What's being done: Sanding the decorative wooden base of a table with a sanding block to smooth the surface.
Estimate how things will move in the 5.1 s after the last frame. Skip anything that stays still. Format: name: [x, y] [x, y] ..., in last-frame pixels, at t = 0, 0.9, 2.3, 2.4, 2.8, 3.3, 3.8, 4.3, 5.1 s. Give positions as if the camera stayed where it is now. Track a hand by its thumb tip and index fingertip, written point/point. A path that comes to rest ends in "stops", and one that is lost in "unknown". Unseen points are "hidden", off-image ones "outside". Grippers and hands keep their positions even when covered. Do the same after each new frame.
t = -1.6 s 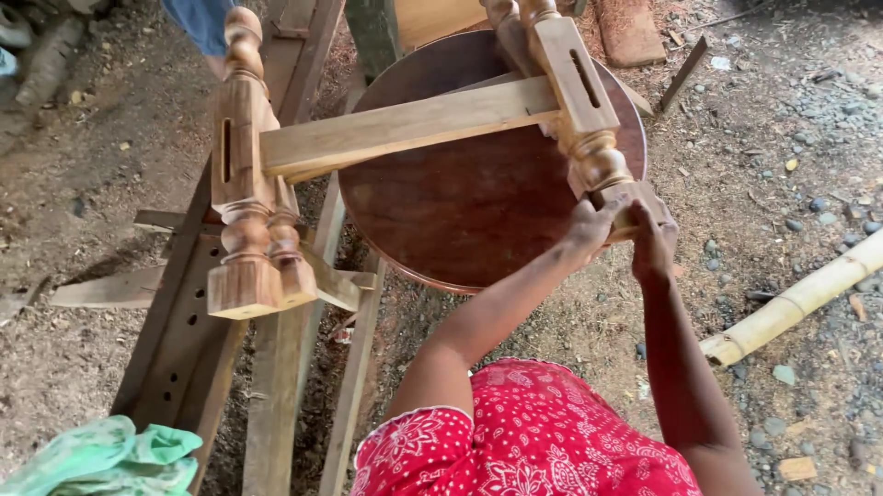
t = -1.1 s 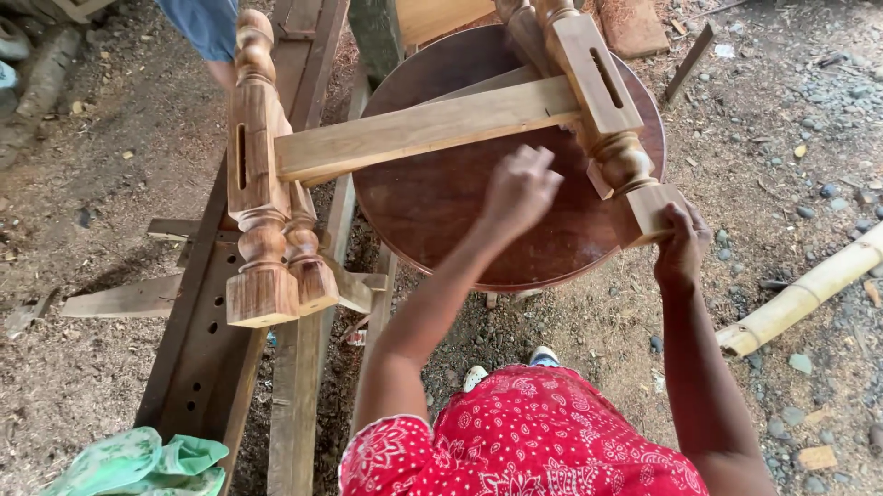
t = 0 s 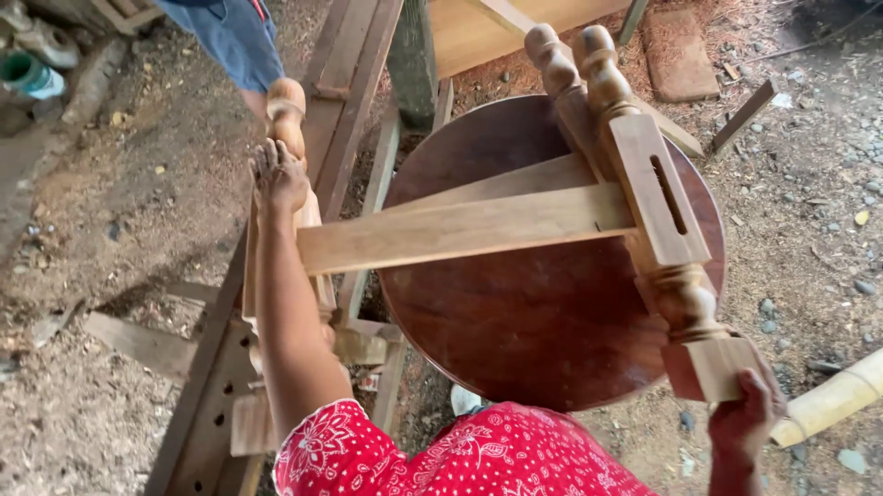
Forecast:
small dark sanding block: hidden hidden hidden hidden hidden [751, 350] [725, 371] [730, 370] [727, 343]
left hand: [302, 162]/[270, 135] [324, 107]/[291, 98] [328, 140]/[277, 105] [320, 142]/[275, 109] [445, 194]/[440, 166] [573, 253]/[568, 203] [682, 276]/[672, 228] [690, 256]/[662, 212] [678, 227]/[616, 216]
right hand: [749, 376]/[742, 342] [772, 366]/[759, 335] [774, 391]/[760, 358] [777, 390]/[760, 358] [755, 376]/[751, 344] [760, 371]/[746, 356] [739, 393]/[723, 366] [742, 389]/[729, 356] [734, 360]/[708, 313]

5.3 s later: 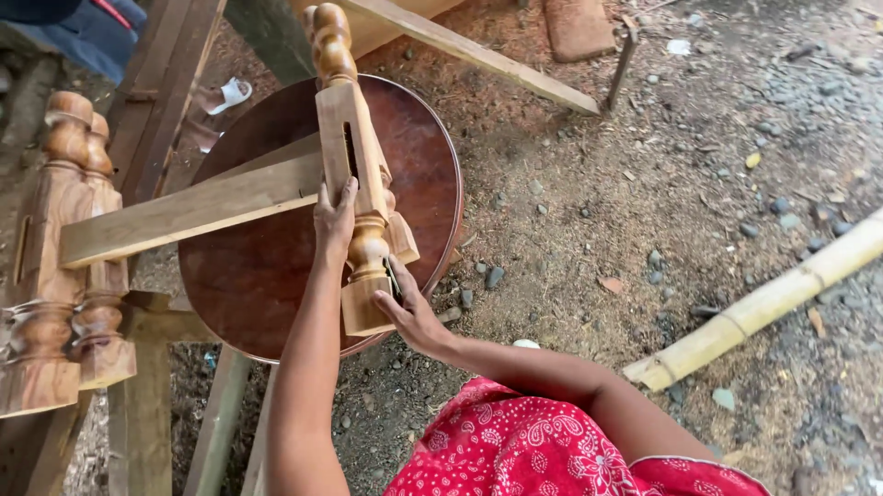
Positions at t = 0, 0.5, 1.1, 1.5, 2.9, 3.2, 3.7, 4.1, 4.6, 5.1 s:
small dark sanding block: [392, 280] [407, 279] hidden hidden hidden hidden hidden hidden [344, 95] [352, 128]
left hand: [353, 178]/[336, 174] [363, 180]/[333, 181] [278, 174]/[257, 176] [290, 179]/[280, 172] [295, 178]/[270, 185] [294, 176]/[269, 182] [290, 169]/[266, 182] stops
right hand: [377, 295]/[390, 255] [392, 294]/[401, 252] [394, 218]/[383, 187] [367, 244]/[365, 202] [336, 120]/[332, 94] [368, 222]/[354, 187] [332, 92]/[325, 70] [367, 234]/[359, 201] [348, 102]/[339, 79] [372, 208]/[358, 178]

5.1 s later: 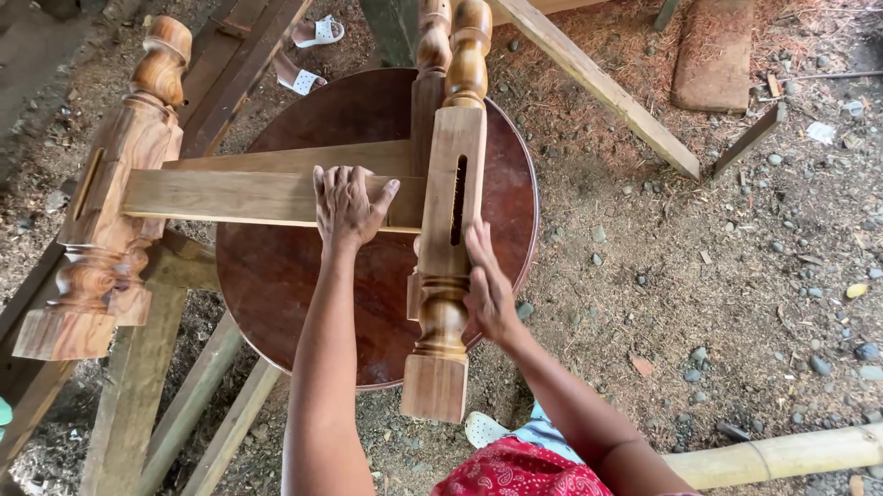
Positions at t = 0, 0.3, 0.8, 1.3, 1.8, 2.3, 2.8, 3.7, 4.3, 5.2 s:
small dark sanding block: [481, 166] [480, 196] [478, 251] [465, 100] [475, 268] [477, 267] [477, 258] hidden hidden hidden
right hand: [477, 273]/[471, 230] [483, 120]/[475, 92] [461, 288]/[454, 247] [465, 109]/[462, 93] [467, 308]/[455, 269] [465, 303]/[455, 263] [467, 295]/[458, 256] [473, 142]/[470, 113] [487, 242]/[483, 206] [491, 187]/[485, 154]

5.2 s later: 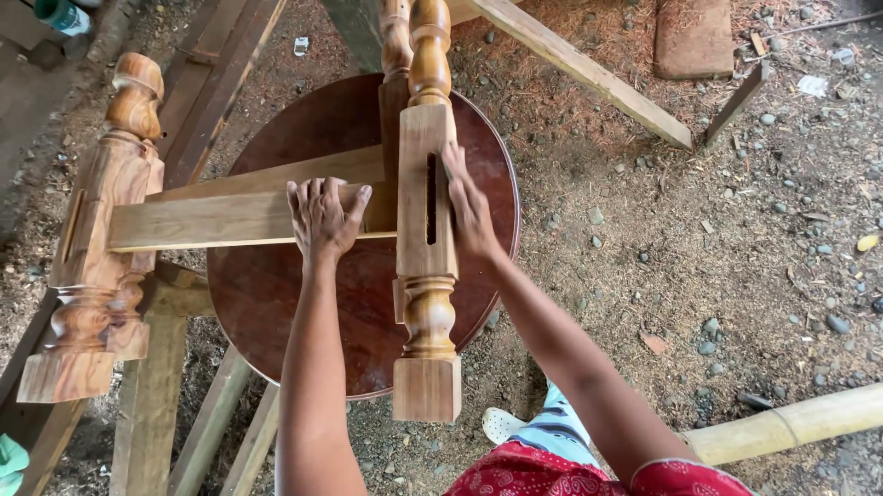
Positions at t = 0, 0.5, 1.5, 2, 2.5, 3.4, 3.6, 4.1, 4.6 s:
right hand: [454, 181]/[446, 149] [458, 224]/[452, 188] [470, 170]/[462, 146] [470, 170]/[464, 146] [469, 224]/[465, 189] [465, 191]/[457, 160] [463, 306]/[455, 266] [461, 231]/[454, 194] [467, 217]/[463, 183]

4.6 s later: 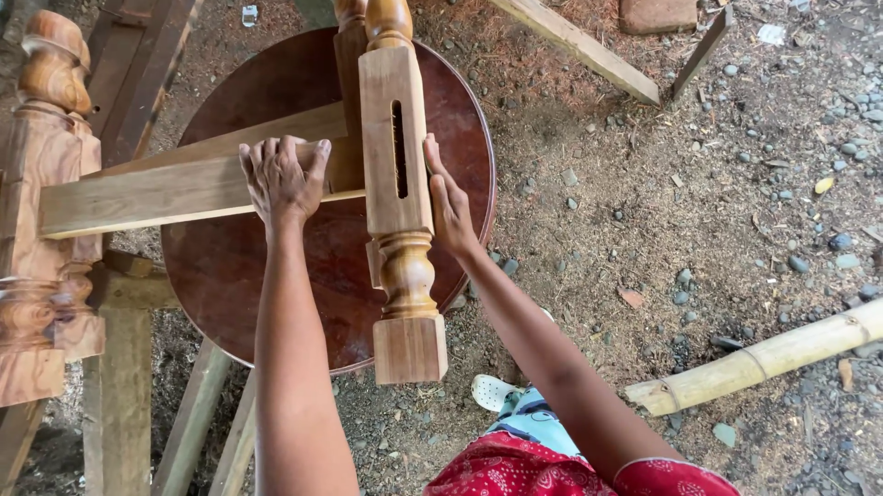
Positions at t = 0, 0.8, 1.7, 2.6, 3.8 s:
right hand: [436, 177]/[429, 142] [442, 123]/[435, 98] [439, 207]/[440, 177] [428, 250]/[428, 209] [422, 122]/[418, 87]

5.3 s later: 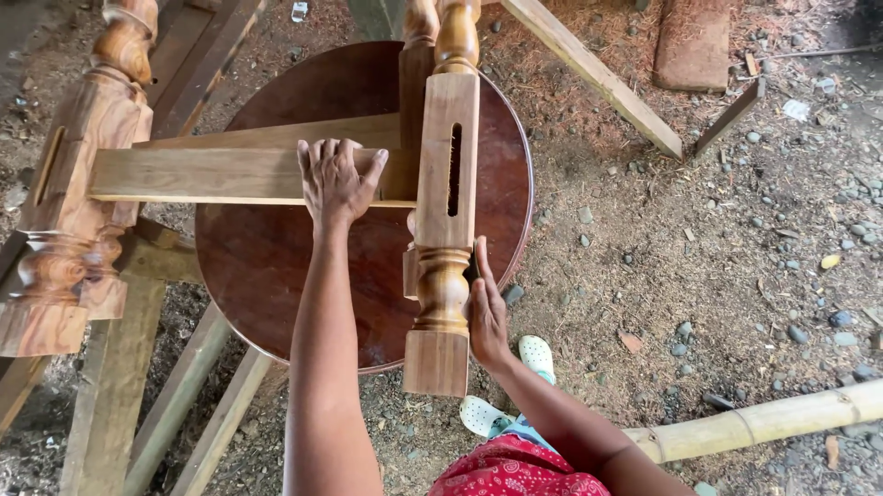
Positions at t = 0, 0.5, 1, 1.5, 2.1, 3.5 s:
small dark sanding block: [475, 262] hidden hidden hidden [464, 195] hidden
right hand: [479, 279]/[485, 241] [480, 258]/[484, 219] [479, 105]/[479, 79] [476, 209]/[478, 171] [477, 230]/[467, 192] [483, 113]/[484, 89]

